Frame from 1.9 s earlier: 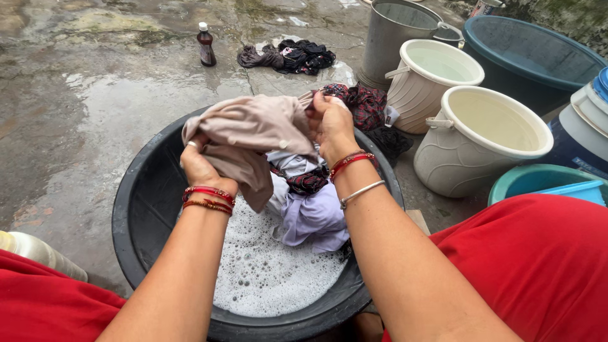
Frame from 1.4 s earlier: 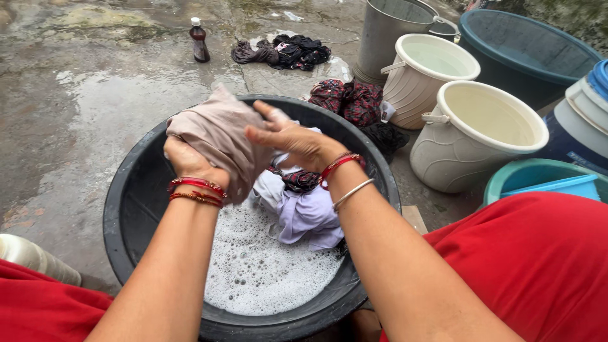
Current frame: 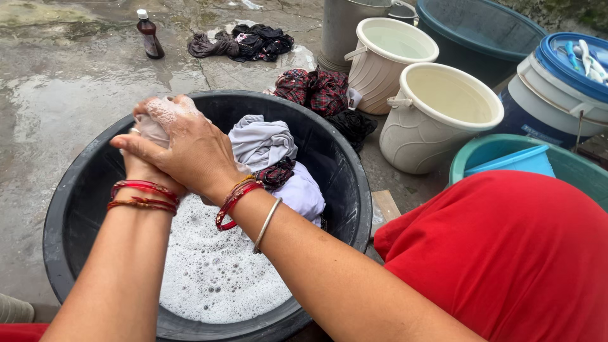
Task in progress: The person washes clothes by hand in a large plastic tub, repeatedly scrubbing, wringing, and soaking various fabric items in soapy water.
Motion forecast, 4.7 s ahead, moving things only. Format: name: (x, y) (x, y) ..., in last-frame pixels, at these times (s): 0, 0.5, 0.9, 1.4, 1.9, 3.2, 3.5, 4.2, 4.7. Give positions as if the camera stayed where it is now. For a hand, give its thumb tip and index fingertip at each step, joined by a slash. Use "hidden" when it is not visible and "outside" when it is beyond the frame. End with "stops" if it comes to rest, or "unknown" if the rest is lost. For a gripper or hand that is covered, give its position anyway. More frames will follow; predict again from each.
beige garment with plaid trim: (157, 128) (198, 161) (198, 162) (175, 140) (197, 145) (186, 148) (200, 155) (231, 143) (209, 128)
left hand: (138, 104)/(171, 100) (168, 124)/(174, 134) (172, 115)/(206, 114) (147, 120)/(177, 122) (262, 168)/(250, 134) (177, 122)/(204, 120) (199, 133)/(214, 133) (213, 127)/(225, 139) (190, 109)/(216, 109)
right hand: (117, 144)/(139, 110) (183, 114)/(190, 120) (159, 96)/(199, 95) (130, 146)/(167, 100) (169, 165)/(182, 111) (166, 154)/(174, 127) (180, 128)/(190, 132) (239, 103)/(238, 125) (185, 115)/(201, 107)

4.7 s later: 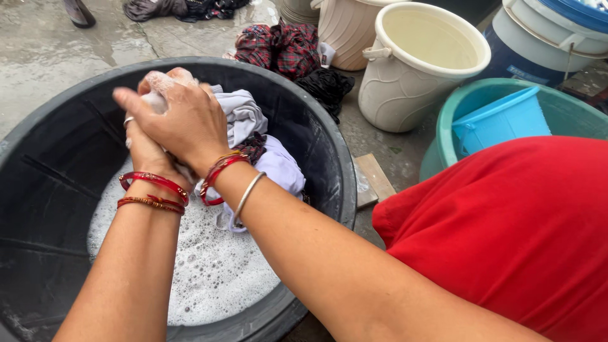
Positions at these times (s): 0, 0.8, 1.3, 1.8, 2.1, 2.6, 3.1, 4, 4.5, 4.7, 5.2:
beige garment with plaid trim: (160, 109) (172, 120) (173, 116) (180, 112) (198, 117) (190, 126) (166, 126) (171, 125) (167, 117) (167, 123) (157, 142)
left hand: (130, 87)/(166, 84) (148, 112)/(178, 112) (128, 119)/(183, 126) (136, 89)/(180, 96) (191, 89)/(211, 92) (171, 91)/(186, 121) (101, 98)/(141, 116) (113, 80)/(142, 86) (111, 96)/(127, 96) (81, 96)/(129, 94) (89, 99)/(98, 89)
right hand: (121, 96)/(144, 83) (137, 71)/(151, 102) (162, 64)/(159, 99) (177, 57)/(173, 84) (197, 54)/(197, 81) (184, 61)/(180, 89) (127, 121)/(144, 128) (200, 77)/(187, 100) (213, 65)/(202, 79) (211, 65)/(200, 76) (139, 102)/(130, 125)

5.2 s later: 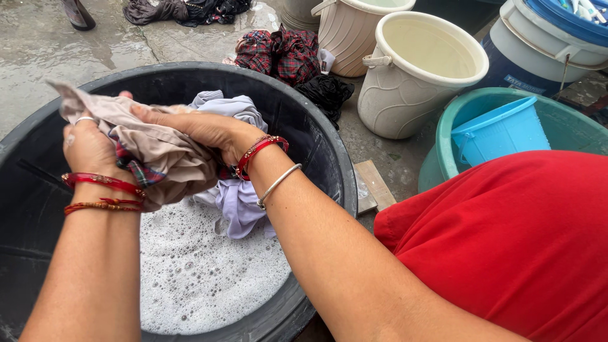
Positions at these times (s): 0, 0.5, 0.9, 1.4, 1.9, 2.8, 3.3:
beige garment with plaid trim: (157, 147) (192, 139) (192, 130) (163, 137) (170, 142) (172, 140) (207, 121)
left hand: (88, 104)/(98, 94) (188, 95)/(198, 97) (168, 119)/(187, 132) (111, 106)/(138, 120) (131, 105)/(136, 102) (109, 115)/(97, 105) (187, 99)/(217, 107)
right hand: (140, 108)/(130, 130) (195, 97)/(197, 114) (211, 77)/(206, 92) (150, 86)/(158, 110) (174, 125)/(173, 128) (215, 103)/(210, 107) (207, 70)/(207, 84)

